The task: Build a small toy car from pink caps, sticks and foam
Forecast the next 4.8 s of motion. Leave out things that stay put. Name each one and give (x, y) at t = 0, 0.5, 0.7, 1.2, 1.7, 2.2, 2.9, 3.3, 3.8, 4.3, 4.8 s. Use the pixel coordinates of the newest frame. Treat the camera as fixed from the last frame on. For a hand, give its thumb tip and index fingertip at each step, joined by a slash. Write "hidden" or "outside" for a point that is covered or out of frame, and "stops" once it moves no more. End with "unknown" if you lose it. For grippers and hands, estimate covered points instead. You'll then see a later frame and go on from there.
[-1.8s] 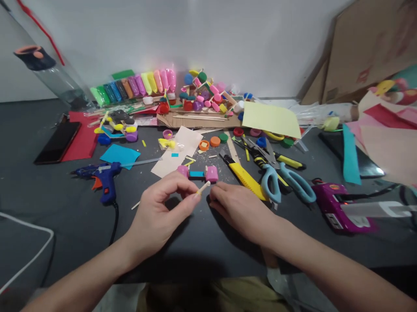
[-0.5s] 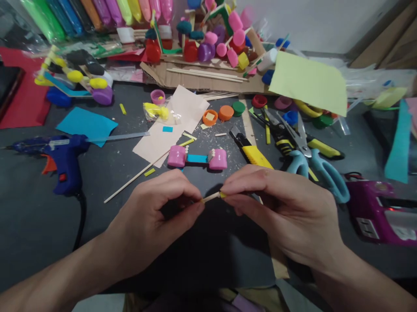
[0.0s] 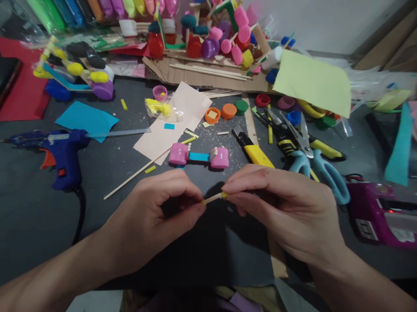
short wooden stick with yellow ends: (214, 198) (213, 199) (213, 200) (212, 201) (212, 203) (210, 202) (209, 204) (209, 210) (210, 212) (216, 196) (213, 200)
small yellow sleeve: (224, 195) (222, 196) (222, 196) (221, 197) (218, 199) (217, 199) (215, 201) (215, 207) (216, 209) (227, 195) (223, 199)
left hand: (198, 201)/(202, 212) (200, 203)/(200, 215) (200, 204)/(201, 215) (200, 206)/(201, 215) (201, 206)/(202, 217) (200, 206)/(200, 216) (204, 206)/(200, 218) (205, 212)/(200, 226) (208, 215)/(200, 227) (208, 217)/(202, 196) (200, 205)/(204, 207)
right hand: (225, 192)/(224, 197) (223, 194)/(220, 197) (225, 193)/(221, 197) (223, 193)/(216, 189) (219, 195)/(216, 200) (219, 195)/(215, 197) (216, 201)/(214, 195) (214, 208)/(215, 206) (215, 205)/(215, 211) (222, 197)/(225, 198) (219, 199)/(222, 201)

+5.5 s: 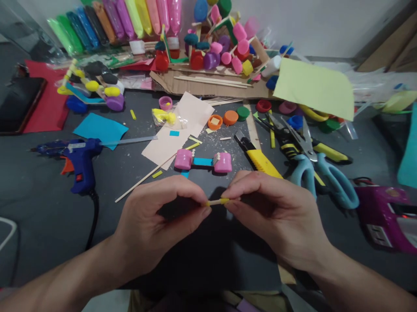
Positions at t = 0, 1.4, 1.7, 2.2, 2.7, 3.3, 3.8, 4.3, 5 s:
short wooden stick with yellow ends: (216, 202) (212, 198) (214, 200) (214, 201) (211, 198) (208, 196) (208, 196) (207, 196) (211, 207)
small yellow sleeve: (224, 201) (223, 198) (224, 200) (223, 201) (221, 197) (214, 196) (214, 196) hidden hidden
left hand: (202, 203)/(207, 208) (202, 202)/(207, 204) (200, 201)/(207, 203) (201, 202)/(208, 204) (199, 197)/(205, 201) (192, 187)/(195, 187) (200, 201)/(198, 196) (201, 196)/(199, 200) (207, 210)/(210, 210)
right hand: (222, 198)/(224, 205) (222, 200)/(223, 192) (220, 199)/(221, 199) (225, 198)/(222, 203) (233, 190)/(227, 189) (259, 171)/(250, 173) (245, 174)/(237, 176) (215, 194)/(215, 194) (217, 206)/(217, 209)

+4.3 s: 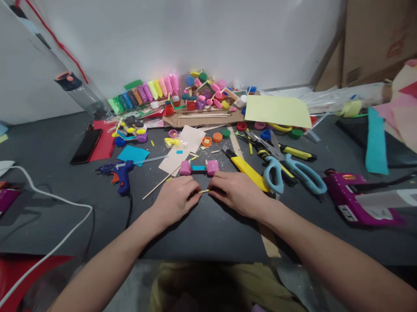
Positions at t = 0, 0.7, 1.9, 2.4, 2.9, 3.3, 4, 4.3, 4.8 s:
left hand: (199, 191)/(198, 194) (199, 193)/(200, 192) (195, 190)/(199, 194) (196, 188)/(199, 192) (198, 189)/(200, 185) stops

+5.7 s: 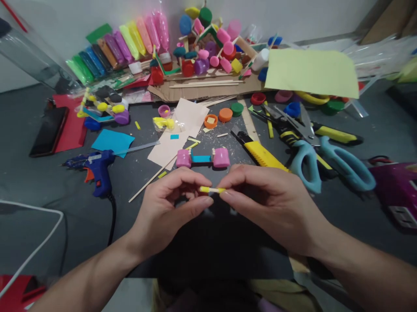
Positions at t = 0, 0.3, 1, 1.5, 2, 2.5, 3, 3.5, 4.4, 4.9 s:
left hand: (213, 198)/(211, 187) (206, 194)/(203, 186) (207, 195)/(209, 188) (204, 189)/(204, 191) (215, 195)/(205, 185) (213, 192)/(207, 187) stops

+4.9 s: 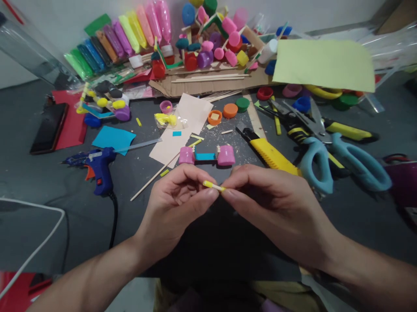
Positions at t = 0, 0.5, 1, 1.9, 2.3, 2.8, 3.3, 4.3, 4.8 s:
left hand: (219, 189)/(212, 186) (218, 191)/(211, 188) (214, 184)/(210, 183) (212, 189)/(217, 189) (210, 186)/(211, 179) (215, 191)/(212, 180) (215, 191)/(213, 184) (218, 192)/(210, 185) (217, 194)/(216, 191)
right hand: (221, 189)/(219, 201) (220, 191)/(219, 203) (221, 187)/(224, 203) (224, 190)/(225, 207) (226, 190)/(227, 207) (224, 191)/(228, 207) (225, 191)/(231, 209) (222, 194)/(220, 193) (224, 196)/(224, 200)

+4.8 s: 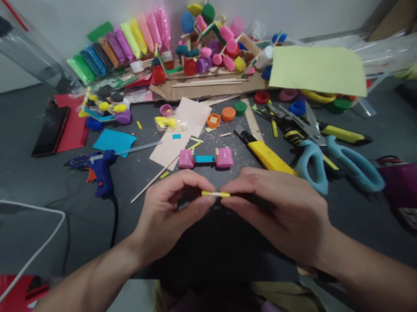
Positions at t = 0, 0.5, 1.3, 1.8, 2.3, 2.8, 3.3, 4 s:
short wooden stick with yellow ends: (216, 194) (209, 184) (209, 179) (203, 182) (200, 186) (169, 165) (156, 172) hidden
small yellow sleeve: (225, 194) (218, 185) hidden hidden hidden hidden hidden hidden
left hand: (215, 196)/(214, 192) (212, 184)/(205, 183) (199, 177)/(204, 173) (203, 187)/(204, 187) (206, 192)/(202, 187) (174, 164)/(171, 165) (158, 150)/(158, 156) (168, 155)/(166, 145)
right hand: (222, 197)/(222, 201) (219, 188)/(218, 180) (219, 180)/(218, 185) (209, 185)/(208, 186) (207, 191)/(205, 196) (204, 222)/(209, 232) (263, 180)/(267, 205) (226, 165)/(220, 141)

